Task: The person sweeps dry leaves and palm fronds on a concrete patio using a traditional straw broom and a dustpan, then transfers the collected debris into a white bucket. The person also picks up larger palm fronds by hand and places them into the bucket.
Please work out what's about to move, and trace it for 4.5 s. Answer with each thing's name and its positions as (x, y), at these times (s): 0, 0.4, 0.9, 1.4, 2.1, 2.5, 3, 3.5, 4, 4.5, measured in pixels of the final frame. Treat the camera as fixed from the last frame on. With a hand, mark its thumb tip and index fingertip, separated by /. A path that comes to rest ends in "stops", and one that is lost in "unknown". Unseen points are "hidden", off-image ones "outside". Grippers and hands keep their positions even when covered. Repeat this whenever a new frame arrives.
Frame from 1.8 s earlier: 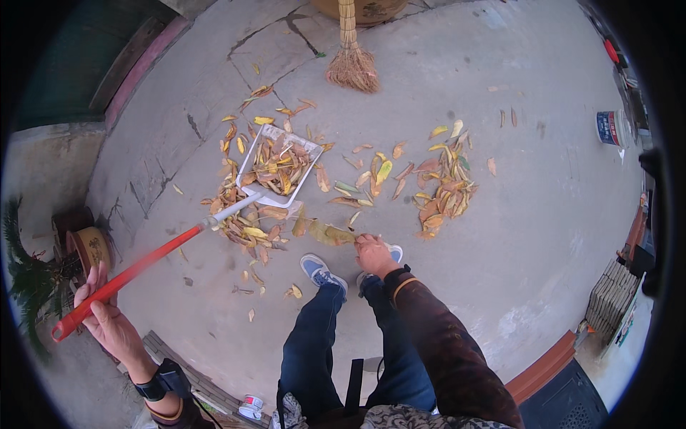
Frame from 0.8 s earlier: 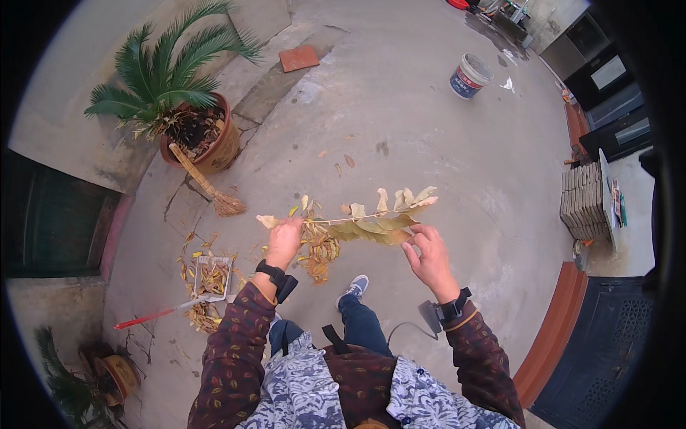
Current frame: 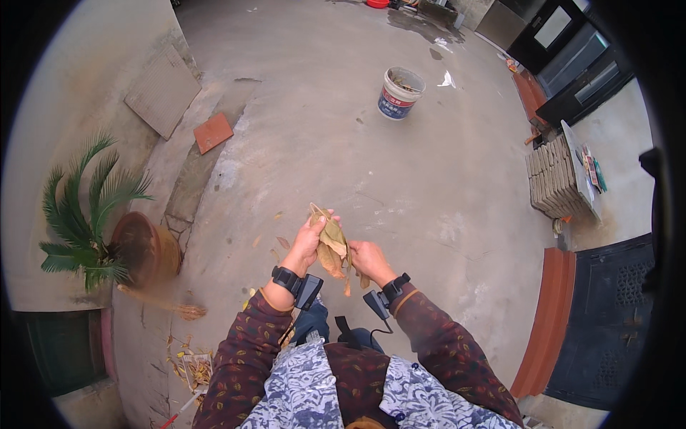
straw broom: (166, 306) (166, 306) (166, 306) (166, 306) (166, 306) (166, 306) (166, 306) (166, 306) (161, 304) (181, 286)
branch with dry leaves: (332, 245) (375, 163) (410, 88) (412, 70) (402, 87) hidden hidden hidden hidden hidden
left hand: (322, 216)/(330, 212) (355, 131)/(357, 132) (401, 95)/(405, 88) (390, 85)/(393, 76) (370, 127)/(363, 128) (365, 174)/(364, 178) (343, 332)/(341, 332) (331, 395)/(331, 394) (223, 402)/(223, 406) (194, 408)/(196, 419)
right hand: (350, 250)/(345, 247) (383, 180)/(380, 177) (414, 86)/(406, 87) (419, 72)/(418, 73) (411, 94)/(413, 93) (380, 91)/(383, 89) (278, 148)/(277, 145) (184, 274)/(176, 274) (134, 305)/(131, 304) (140, 277)/(140, 274)

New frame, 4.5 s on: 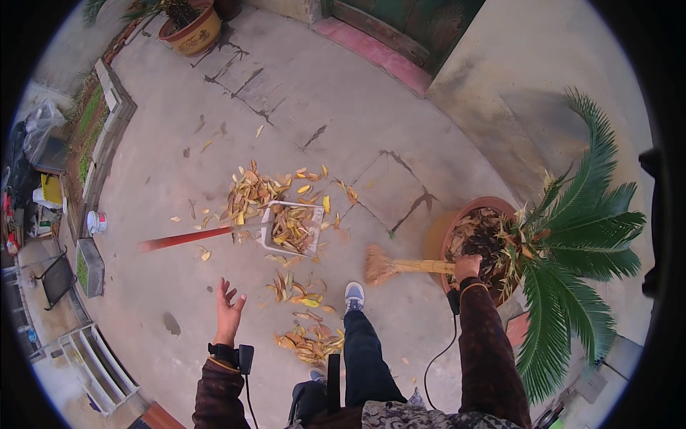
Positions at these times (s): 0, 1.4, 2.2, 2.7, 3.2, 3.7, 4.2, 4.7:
white dustpan with long red handle: (281, 227) (181, 271) (171, 266) (168, 239) (164, 212) (180, 187) (181, 201) (187, 201)
straw broom: (412, 266) (235, 195) (250, 206) (233, 199) (221, 160) (280, 252) (250, 190) (301, 274)
pile of dry yellow leaves: (253, 193) (253, 193) (260, 186) (259, 180) (278, 178) (284, 235) (292, 272) (295, 294)
left hand: (243, 298)/(221, 278) (102, 320)/(110, 323) (97, 318)/(104, 317) (84, 281)/(92, 281) (75, 229)/(84, 231) (84, 174)/(93, 178) (85, 181)/(90, 186) (93, 163)/(102, 170)
right hand: (460, 264)/(462, 261) (222, 234)/(228, 212) (229, 226)/(233, 214) (204, 220)/(217, 219) (207, 161)/(213, 156) (242, 269)/(254, 268) (218, 205)/(231, 194) (263, 297)/(279, 292)

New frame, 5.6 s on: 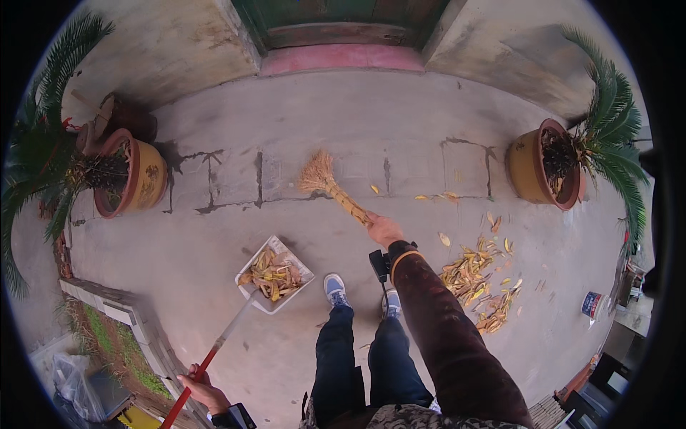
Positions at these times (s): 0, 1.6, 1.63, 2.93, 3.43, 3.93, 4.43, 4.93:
white dustpan with long red handle: (267, 284) (414, 255) (414, 256) (403, 281) (360, 318) (337, 347) (344, 365) (330, 380)
straw broom: (339, 195) (493, 216) (492, 214) (513, 314) (434, 289) (506, 324) (484, 333) (456, 331)
pile of dry yellow leaves: (475, 281) (516, 300) (515, 299) (500, 310) (496, 326) (495, 328) (503, 333) (502, 325)
left hand: (178, 377)/(191, 370) (293, 304)/(302, 310) (294, 303)/(303, 312) (284, 319)/(289, 317) (217, 389)/(236, 392) outside/(237, 426) outside outside
right hand: (369, 222)/(368, 212) (496, 253)/(495, 249) (496, 251)/(495, 247) (512, 348)/(511, 345) (450, 323)/(451, 311) (515, 352)/(516, 344) (500, 366)/(503, 354) (481, 348)/(480, 338)

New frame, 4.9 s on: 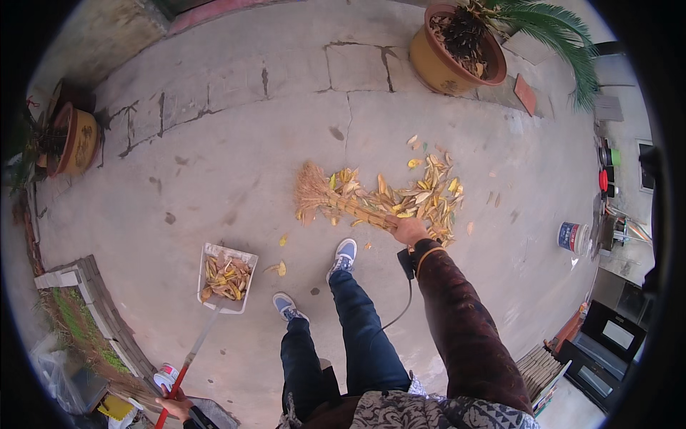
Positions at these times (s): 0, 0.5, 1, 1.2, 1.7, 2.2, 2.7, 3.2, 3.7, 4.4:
white dustpan with long red handle: (224, 291) (217, 288) (204, 298) (196, 293) (196, 279) (213, 269) (203, 287) (192, 286) (194, 286) (191, 309)
straw broom: (347, 206) (388, 202) (219, 234) (271, 217) (264, 250) (411, 200) (239, 206) (193, 201) (180, 226) (339, 193)
pile of dry yellow leaves: (416, 197) (415, 195) (403, 180) (403, 180) (403, 180) (422, 170) (416, 155) stops
left hand: (155, 398)/(161, 383) (161, 398)/(167, 383) (166, 407)/(173, 402) (159, 396)/(166, 389) (153, 395)/(157, 382) (168, 388)/(172, 372) (185, 381)/(191, 372) (190, 366)/(199, 363) (200, 352)/(204, 346) (197, 383)/(203, 380)
right hand: (391, 229)/(387, 217) (432, 238)/(431, 223) (253, 237)/(252, 228) (314, 232)/(315, 223) (314, 262)/(309, 250) (445, 225)/(446, 215) (298, 228)/(290, 208) (231, 209)/(226, 197) (220, 230)/(210, 220) (382, 223)/(380, 202)

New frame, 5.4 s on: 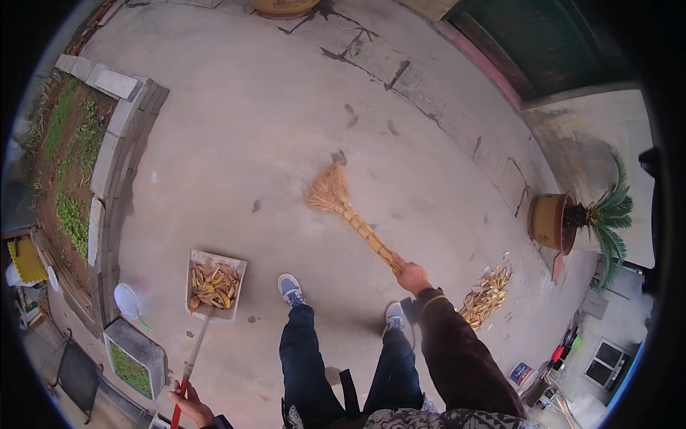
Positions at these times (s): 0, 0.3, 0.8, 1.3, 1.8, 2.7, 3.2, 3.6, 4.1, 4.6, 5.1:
white dustpan with long red handle: (213, 296) (227, 286) (279, 250) (270, 233) (273, 204) (302, 146) (309, 120) (300, 122) (288, 116) (290, 123) (316, 128)
straw broom: (356, 222) (456, 287) (369, 192) (435, 218) (349, 129) (415, 119) (487, 199) (337, 66) (465, 179) (344, 91) (498, 246)
left hand: (169, 394)/(176, 386) (163, 382)/(170, 371) (201, 371)/(212, 366) (186, 337)/(200, 334) (180, 305)/(196, 301) (191, 192)/(205, 197) (197, 141)/(211, 151) (191, 158)/(206, 164) (183, 148)/(196, 156) (173, 145)/(190, 153) (200, 116)/(205, 130)
right hand: (378, 263)/(378, 245) (466, 320)/(471, 308) (406, 244)/(405, 225) (463, 263)/(463, 248) (387, 171)/(383, 159) (448, 168)/(448, 154) (506, 238)/(508, 229) (364, 104)/(362, 91) (494, 216)/(492, 204) (372, 128)/(369, 121) (509, 280)/(510, 274)

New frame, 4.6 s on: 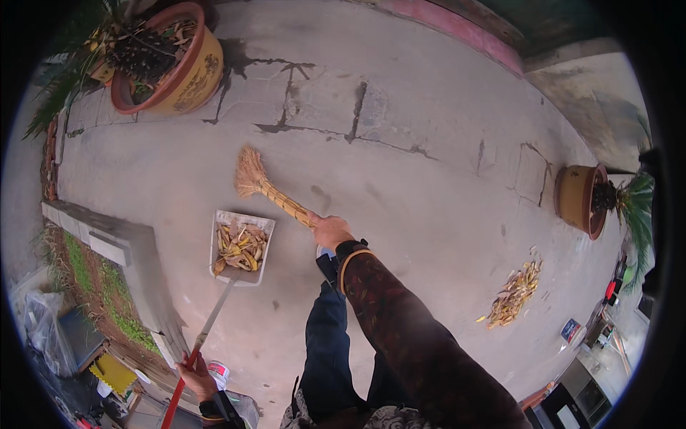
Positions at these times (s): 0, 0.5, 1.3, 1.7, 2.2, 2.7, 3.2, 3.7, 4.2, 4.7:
white dustpan with long red handle: (239, 260) (260, 265) (339, 285) (358, 285) (408, 310) (431, 337) (393, 374) (393, 395) (368, 409) (360, 417)
straw broom: (273, 194) (498, 293) (484, 285) (505, 285) (524, 318) (482, 318) (515, 340) (509, 346) (422, 386) (480, 367)
pile of dry yellow leaves: (514, 293) (514, 293) (514, 293) (514, 293) (522, 318) (526, 332) (524, 337) (516, 343) (497, 359) (499, 349)
left hand: (174, 363)/(185, 357) (175, 363)/(183, 351) (223, 372)/(232, 361) (264, 380)/(267, 368) (342, 426)/(344, 411) outside/(373, 427) outside outside outside outside
right hand: (319, 232)/(316, 216) (504, 332)/(510, 321) (489, 329)/(493, 316) (503, 330)/(509, 318) (522, 348)/(525, 339) (491, 343)/(492, 332) (521, 369)/(524, 359) (521, 361)/(521, 353) (451, 392)/(449, 386) (495, 381)/(497, 373)

